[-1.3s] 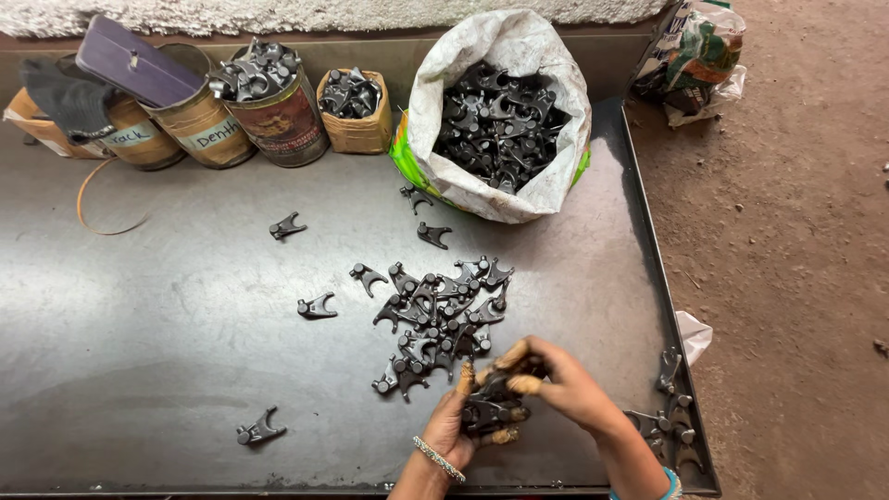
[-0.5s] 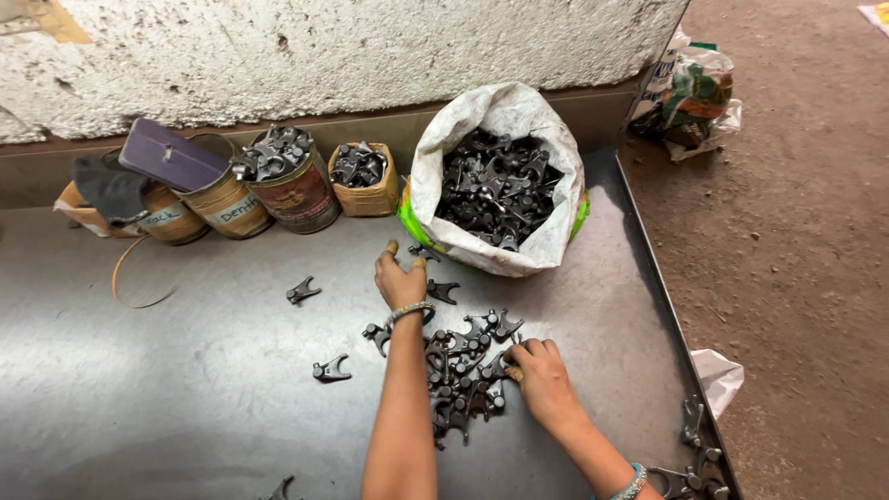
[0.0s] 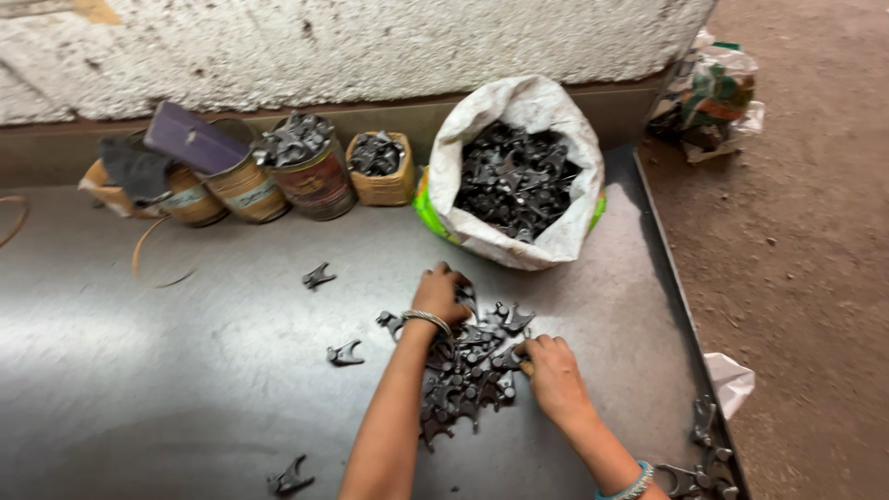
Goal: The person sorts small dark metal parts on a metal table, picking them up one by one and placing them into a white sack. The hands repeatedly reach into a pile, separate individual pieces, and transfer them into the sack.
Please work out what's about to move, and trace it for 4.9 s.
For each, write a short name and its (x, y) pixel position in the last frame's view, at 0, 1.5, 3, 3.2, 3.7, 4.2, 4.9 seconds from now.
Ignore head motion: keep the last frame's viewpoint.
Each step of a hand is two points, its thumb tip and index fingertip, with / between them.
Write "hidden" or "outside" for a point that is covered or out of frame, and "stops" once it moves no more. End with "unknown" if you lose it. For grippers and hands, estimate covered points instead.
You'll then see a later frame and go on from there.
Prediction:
handful of dark metal forks: hidden hidden (490, 449) (511, 464) (488, 464) (503, 467) (478, 470)
dark metal fork: hidden hidden (581, 432) (553, 442) hidden hidden hidden
left hand: (474, 309)/(474, 278) outside/(280, 431) (472, 420)/(498, 421) (486, 423)/(522, 432) (464, 428)/(500, 433) (477, 427)/(516, 427) (460, 433)/(494, 433)
right hand: (525, 364)/(520, 349) (536, 366)/(542, 326) (569, 441)/(572, 417) (569, 446)/(562, 421) (578, 436)/(582, 412) (545, 415)/(521, 390) (574, 473)/(581, 437)

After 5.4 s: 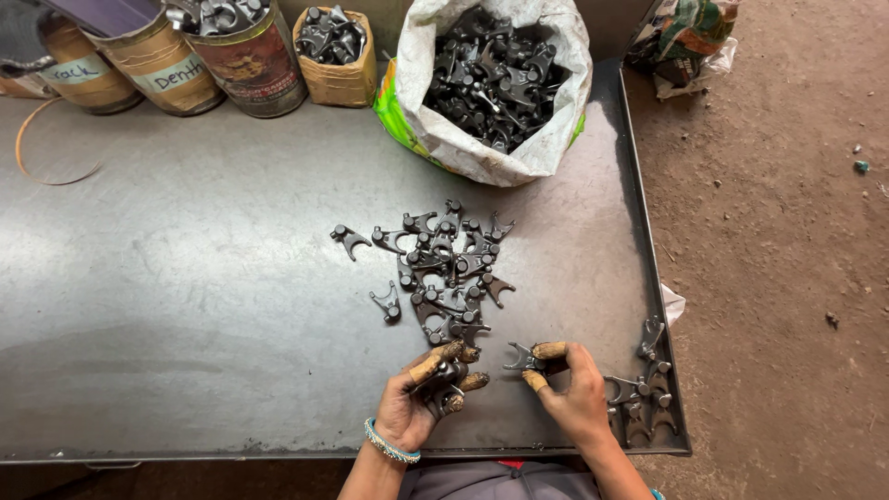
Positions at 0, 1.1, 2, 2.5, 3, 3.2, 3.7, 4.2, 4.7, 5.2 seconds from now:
handful of dark metal forks: (440, 382) (472, 383) hidden hidden hidden hidden hidden hidden hidden hidden
dark metal fork: hidden hidden (524, 304) (496, 349) hidden hidden hidden hidden hidden hidden
dark metal fork: hidden hidden hidden hidden (511, 328) (584, 347) hidden hidden hidden hidden
dark metal fork: hidden hidden hidden hidden hidden hidden hidden hidden (494, 337) (563, 352)
left hand: (428, 359)/(454, 345) (454, 352)/(486, 351) (434, 259)/(440, 247) (452, 347)/(470, 341) (440, 361)/(415, 328) (451, 356)/(425, 322) (450, 364)/(435, 329) (371, 360)/(311, 305) (433, 383)/(402, 327) (487, 363)/(461, 338)
right hand: (531, 374)/(546, 352) (497, 335)/(499, 330) (508, 317)/(519, 294) (501, 355)/(501, 330) (506, 340)/(505, 317) (574, 355)/(589, 337) (647, 425)/(645, 430) (721, 371)/(733, 373) (491, 353)/(493, 333) (586, 343)/(575, 341)

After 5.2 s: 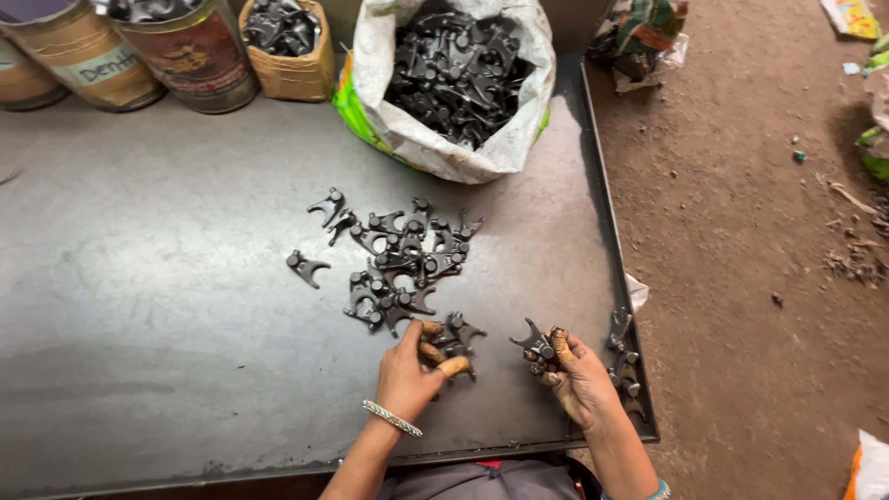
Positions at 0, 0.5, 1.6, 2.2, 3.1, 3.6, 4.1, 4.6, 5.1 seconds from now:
handful of dark metal forks: (444, 356) (397, 369) (430, 368) (398, 375) (432, 380) (402, 371) (410, 359) hidden hidden
dark metal fork: hidden hidden hidden (465, 341) (465, 341) (483, 347) (483, 359) hidden hidden
left hand: (462, 360)/(435, 335) (375, 327)/(416, 344) (409, 335)/(441, 342) (378, 340)/(400, 343) (415, 353)/(444, 352) (386, 343)/(410, 337) (386, 320)/(419, 321) (393, 133)/(366, 115) (379, 344)/(346, 282)
right hand: (558, 335)/(548, 334) (453, 334)/(457, 310) (479, 358)/(477, 333) (475, 401)/(488, 362) (480, 340)/(478, 332) (468, 358)/(474, 333) (483, 347)/(471, 335) (446, 214)/(445, 188) (459, 332)/(454, 309)

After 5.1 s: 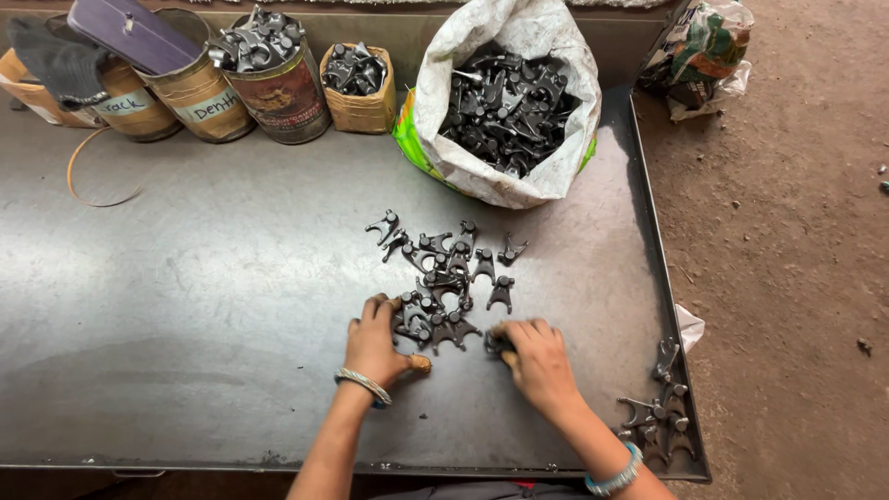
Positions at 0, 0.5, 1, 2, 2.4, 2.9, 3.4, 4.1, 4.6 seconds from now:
dark metal fork: (497, 343) (564, 371) hidden hidden hidden hidden hidden hidden hidden
dark metal fork: hidden (536, 376) (548, 376) (555, 399) (550, 403) (683, 397) hidden hidden hidden
handful of dark metal forks: hidden hidden (479, 405) (466, 406) (462, 400) (402, 377) (378, 368) (389, 368) hidden
left hand: (425, 363)/(396, 302) (479, 369)/(451, 335) (460, 368)/(498, 376) (475, 375)/(491, 375) (473, 375)/(481, 368) (435, 374)/(419, 344) (412, 361)/(394, 331) (427, 373)/(399, 323) (458, 381)/(437, 329)
right hand: (503, 356)/(499, 333) (554, 379)/(565, 354) (535, 387)/(541, 352) (574, 380)/(584, 378) (548, 416)/(559, 386) (661, 393)/(689, 385) (689, 440)/(715, 445) (750, 379)/(769, 386) (502, 374)/(496, 341)

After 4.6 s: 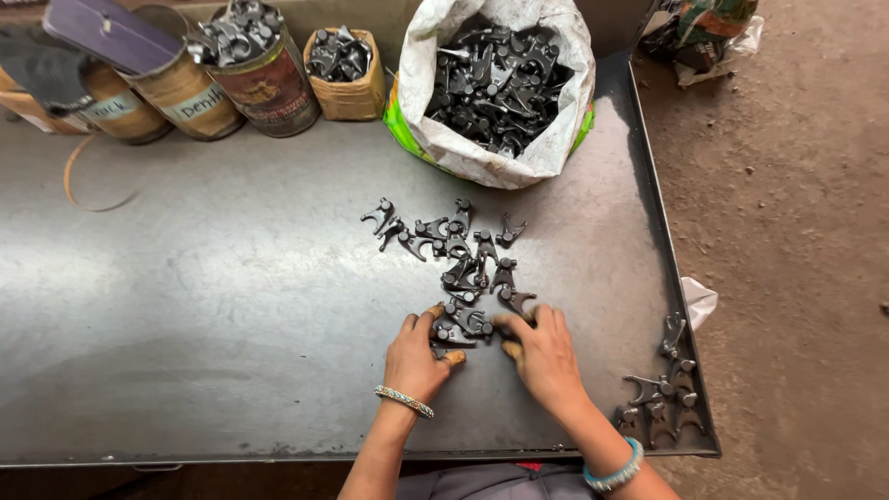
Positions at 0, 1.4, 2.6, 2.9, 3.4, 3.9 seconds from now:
handful of dark metal forks: hidden (458, 362) (448, 368) (420, 365) (427, 370) (450, 382)
dark metal fork: hidden hidden (594, 348) (772, 314) hidden hidden
dark metal fork: hidden hidden (494, 434) (494, 434) (488, 434) (554, 374)
left hand: (462, 357)/(440, 308) (444, 335)/(469, 322) (444, 349)/(458, 335) (421, 354)/(430, 337) (443, 354)/(440, 331) (478, 371)/(464, 331)
right hand: (505, 348)/(497, 317) (522, 333)/(520, 312) (589, 356)/(613, 339) (748, 319)/(785, 318) (494, 444)/(481, 410) (565, 364)/(576, 348)

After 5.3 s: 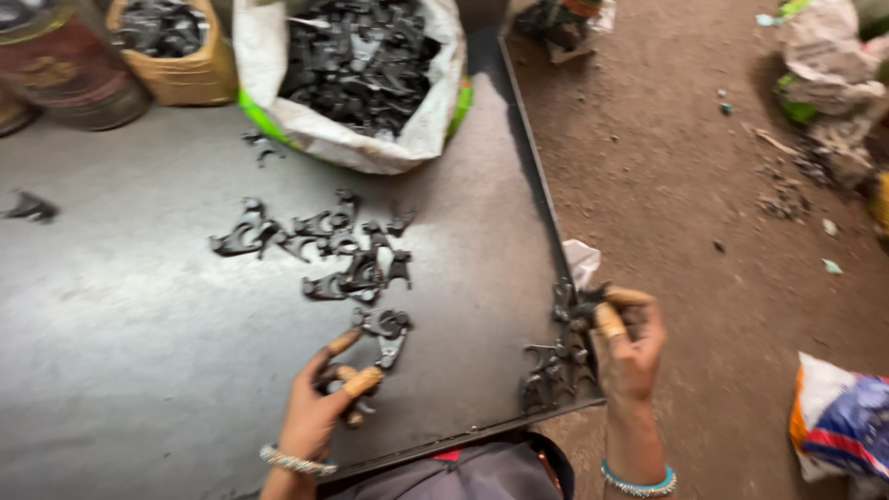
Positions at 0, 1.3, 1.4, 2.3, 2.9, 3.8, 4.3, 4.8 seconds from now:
handful of dark metal forks: (347, 393) (362, 386) (363, 385) (368, 402) (354, 405) (368, 371) (357, 377) (325, 369)
dark metal fork: hidden (379, 319) (379, 319) (379, 319) (418, 308) (446, 318) (516, 298) hidden
left hand: (372, 376)/(357, 334) (379, 369)/(358, 321) (386, 369)/(365, 323) (393, 387)/(373, 335) (379, 392)/(359, 343) (363, 357)/(375, 336) (352, 360)/(367, 341) (324, 353)/(318, 318)
right hand: (603, 305)/(614, 294) (446, 343)/(456, 319) (453, 344)/(468, 313) (600, 254)/(621, 251) (429, 322)/(432, 301) (464, 323)/(476, 298) (515, 309)/(529, 290) (560, 265)/(574, 251)

